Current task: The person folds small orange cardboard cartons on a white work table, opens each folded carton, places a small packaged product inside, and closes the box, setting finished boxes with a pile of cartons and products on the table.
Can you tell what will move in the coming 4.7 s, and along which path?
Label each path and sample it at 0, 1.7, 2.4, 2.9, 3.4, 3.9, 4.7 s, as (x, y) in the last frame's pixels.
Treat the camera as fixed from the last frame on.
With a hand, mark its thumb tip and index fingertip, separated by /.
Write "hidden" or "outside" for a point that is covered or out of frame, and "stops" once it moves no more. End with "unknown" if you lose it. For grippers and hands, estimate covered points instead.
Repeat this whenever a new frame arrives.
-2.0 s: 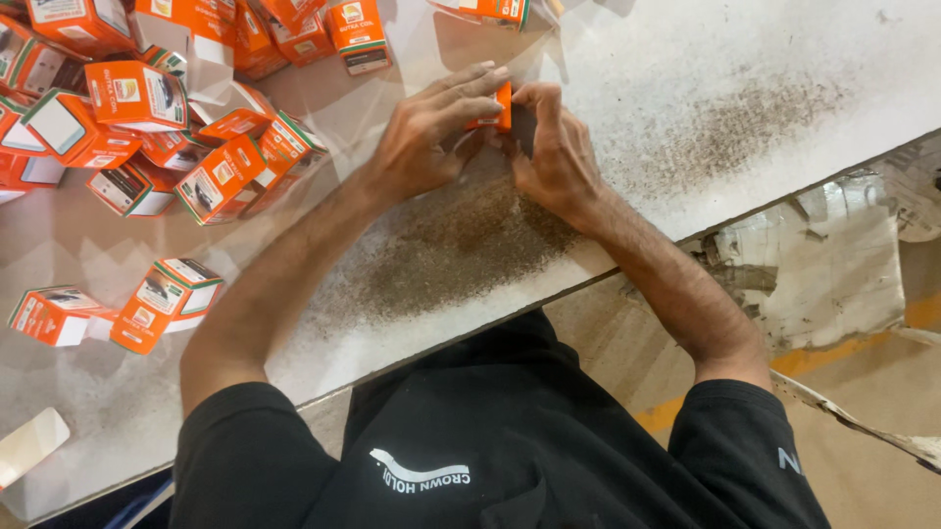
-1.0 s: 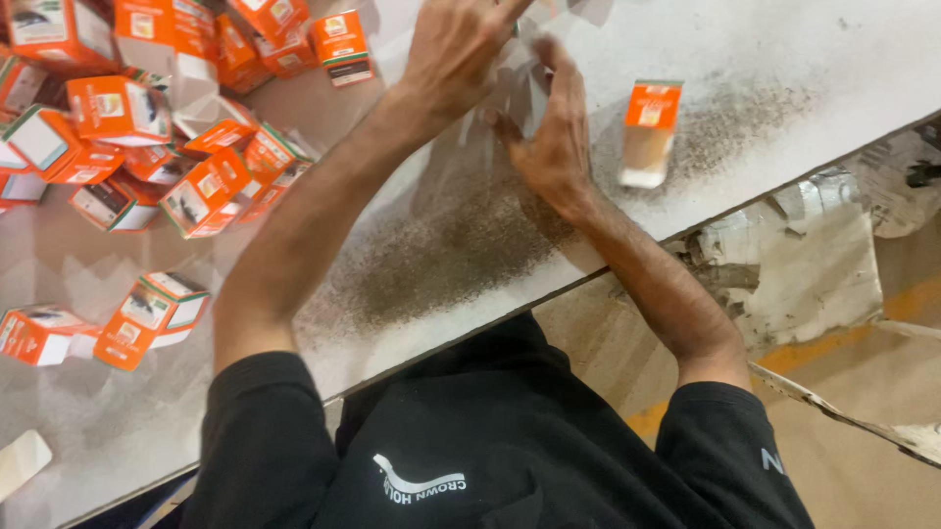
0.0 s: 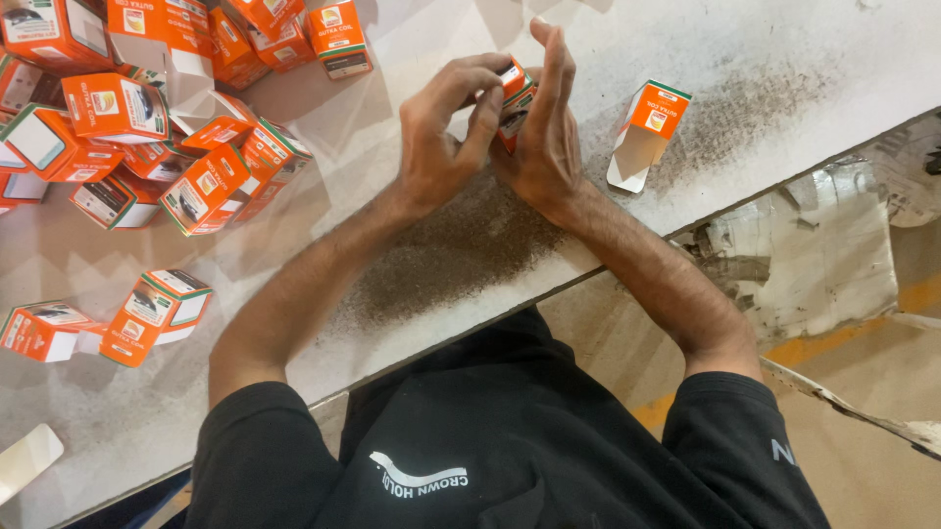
small orange carton: (512, 103) (461, 119) (458, 120) (453, 121) (451, 111) (457, 109) (460, 124)
orange and green product pouch: hidden (434, 30) (449, 111) (445, 117) (443, 106) hidden hidden
left hand: (493, 91)/(496, 78) (436, 44)/(425, 12) (463, 140)/(452, 114) (459, 110)/(425, 66) (458, 101)/(442, 50) (464, 99)/(453, 56) (463, 149)/(459, 108)
right hand: (490, 114)/(564, 45) (472, 149)/(475, 98) (485, 147)/(477, 96) (486, 151)/(477, 96) (474, 145)/(478, 94) (479, 141)/(474, 108) (484, 139)/(494, 96)

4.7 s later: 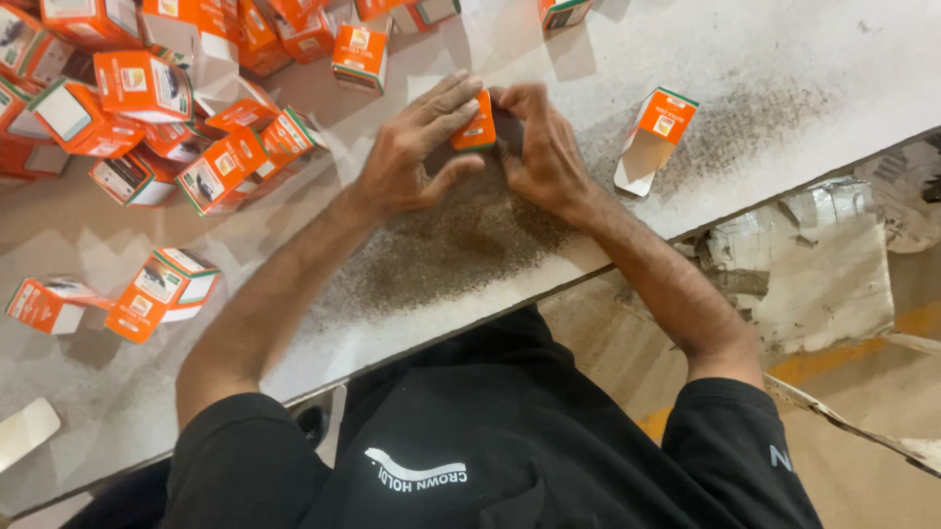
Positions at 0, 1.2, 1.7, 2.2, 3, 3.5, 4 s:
small orange carton: (662, 125) (686, 110) (583, 109) (500, 130) (487, 131) (480, 137) (476, 130)
right hand: (495, 140)/(507, 97) (697, 119)/(674, 87) (605, 161)/(575, 92) (500, 167)/(512, 115) (499, 160)/(501, 118) (489, 171)/(501, 103) (509, 160)/(490, 108)

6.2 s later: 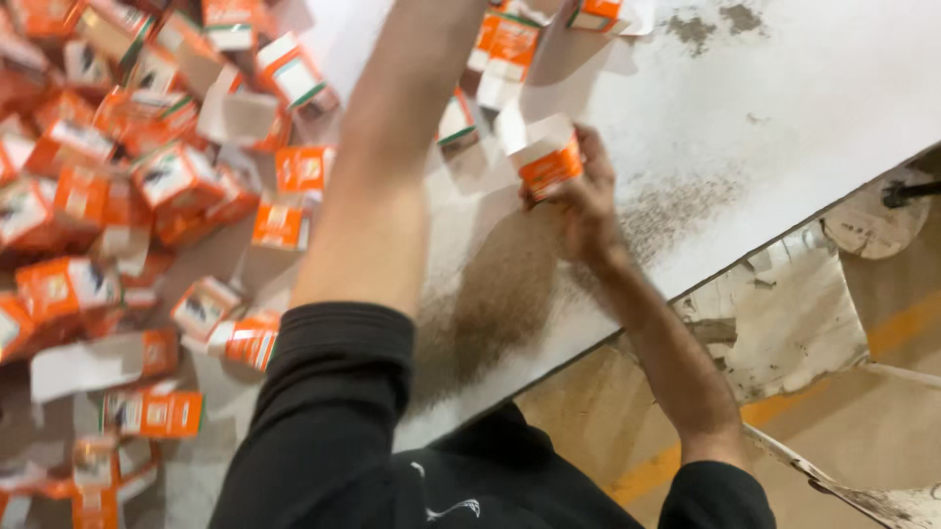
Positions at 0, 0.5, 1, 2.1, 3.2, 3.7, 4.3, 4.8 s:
small orange carton: (547, 159) (523, 162) (437, 256) (423, 261) (427, 267) (422, 265) hidden hidden
small orange carton: (456, 123) (456, 123) (456, 123) (456, 123) (456, 123) (456, 123) (456, 123) (480, 164)
orange and green product pouch: hidden hidden (351, 143) (418, 255) hidden hidden hidden hidden
right hand: (554, 186)/(554, 130) (510, 193)/(520, 137) (439, 286)/(446, 246) (427, 289)/(451, 234) (439, 283)/(440, 253) (434, 279)/(456, 245) (414, 259)/(441, 196) (505, 169)/(485, 119)

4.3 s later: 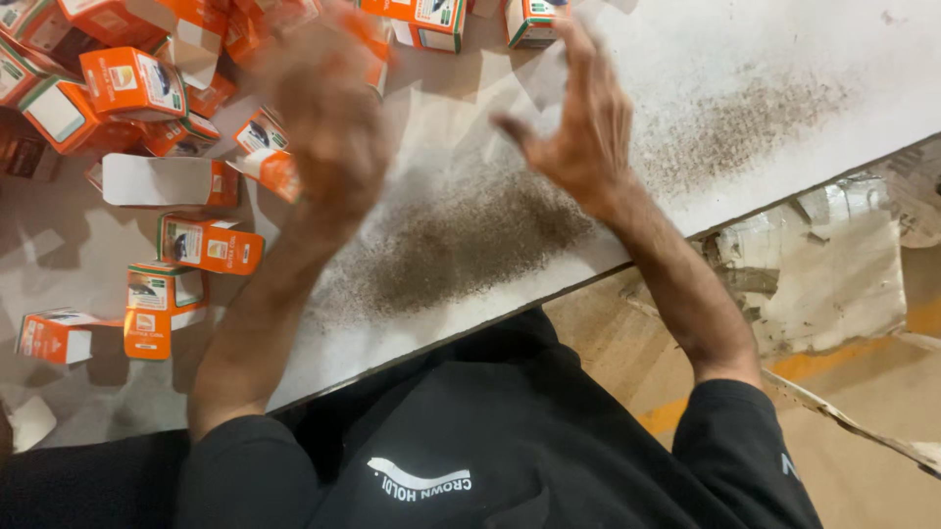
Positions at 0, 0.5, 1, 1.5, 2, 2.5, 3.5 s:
small orange carton: (534, 21) (587, 22) (499, 97) (470, 140) (466, 134) (460, 123) (454, 134)
right hand: (492, 125)/(544, 40) (619, 17)/outside (509, 122)/(506, 69) (464, 163)/(468, 116) (462, 165)/(461, 109) (463, 161)/(475, 85) (472, 152)/(489, 114)

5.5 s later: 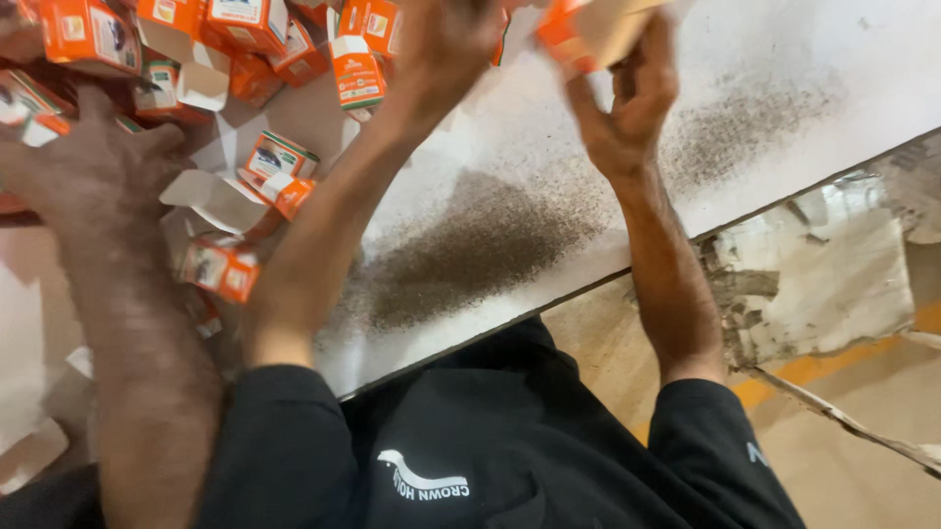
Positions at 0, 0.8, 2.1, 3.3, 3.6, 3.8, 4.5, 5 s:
small orange carton: (591, 32) (468, 137) (451, 133) (181, 160) (94, 169) stops
small orange carton: (367, 44) (367, 44) (367, 44) (367, 44) (356, 72) (514, 124) (452, 151) (433, 142)
orange and green product pouch: hidden (466, 21) (466, 21) (466, 21) (466, 21) (500, 40) (410, 137) (466, 126)
right hand: (572, 64)/(615, 10) (473, 168)/(463, 105) (475, 162)/(466, 128) (421, 113)/(388, 53) (428, 102)/(421, 53) (584, 109)/(553, 77) (485, 170)/(485, 111) (472, 171)/(471, 125)

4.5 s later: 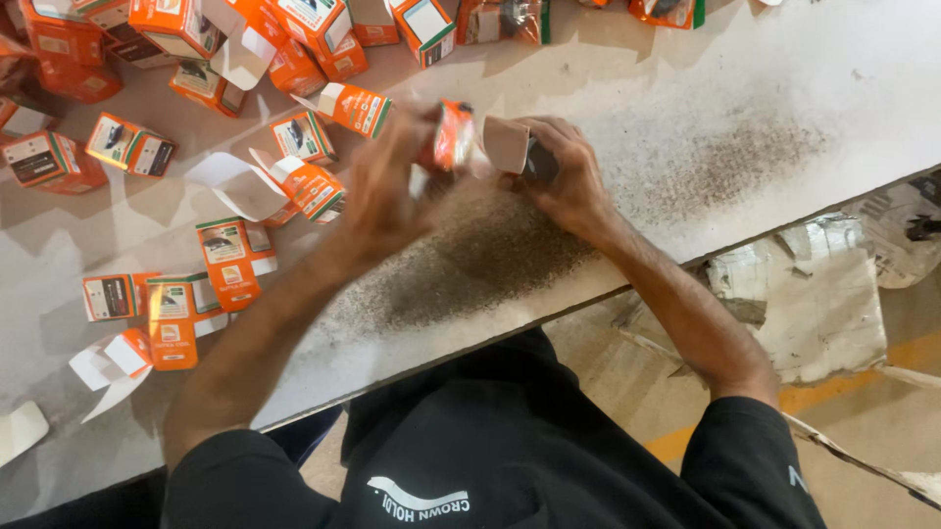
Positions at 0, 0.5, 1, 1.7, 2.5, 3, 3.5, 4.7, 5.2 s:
small orange carton: (509, 148) (497, 140) (491, 155) (487, 157) (496, 153) hidden hidden hidden hidden
small orange carton: (423, 26) (423, 26) (423, 26) (423, 26) (423, 26) (423, 26) (529, 129) (463, 200) (466, 164)
orange and green product pouch: (450, 140) (498, 135) (491, 152) hidden hidden hidden hidden hidden hidden
orange and green product pouch: (504, 19) (504, 19) (504, 19) (504, 19) (504, 19) (504, 19) hidden (439, 172) (485, 172)
left hand: (466, 168)/(449, 140) (497, 167)/(492, 133) (481, 153)/(469, 119) (481, 148)/(480, 140) (492, 177)/(488, 169) (392, 83)/(371, 59) unknown
right hand: (507, 181)/(513, 125) (495, 181)/(500, 136) (499, 179)/(505, 125) (509, 181)/(495, 139) (513, 174)/(532, 140) (426, 87)/(437, 24) (559, 154)/(576, 100) (469, 198)/(483, 144) (474, 195)/(474, 155)

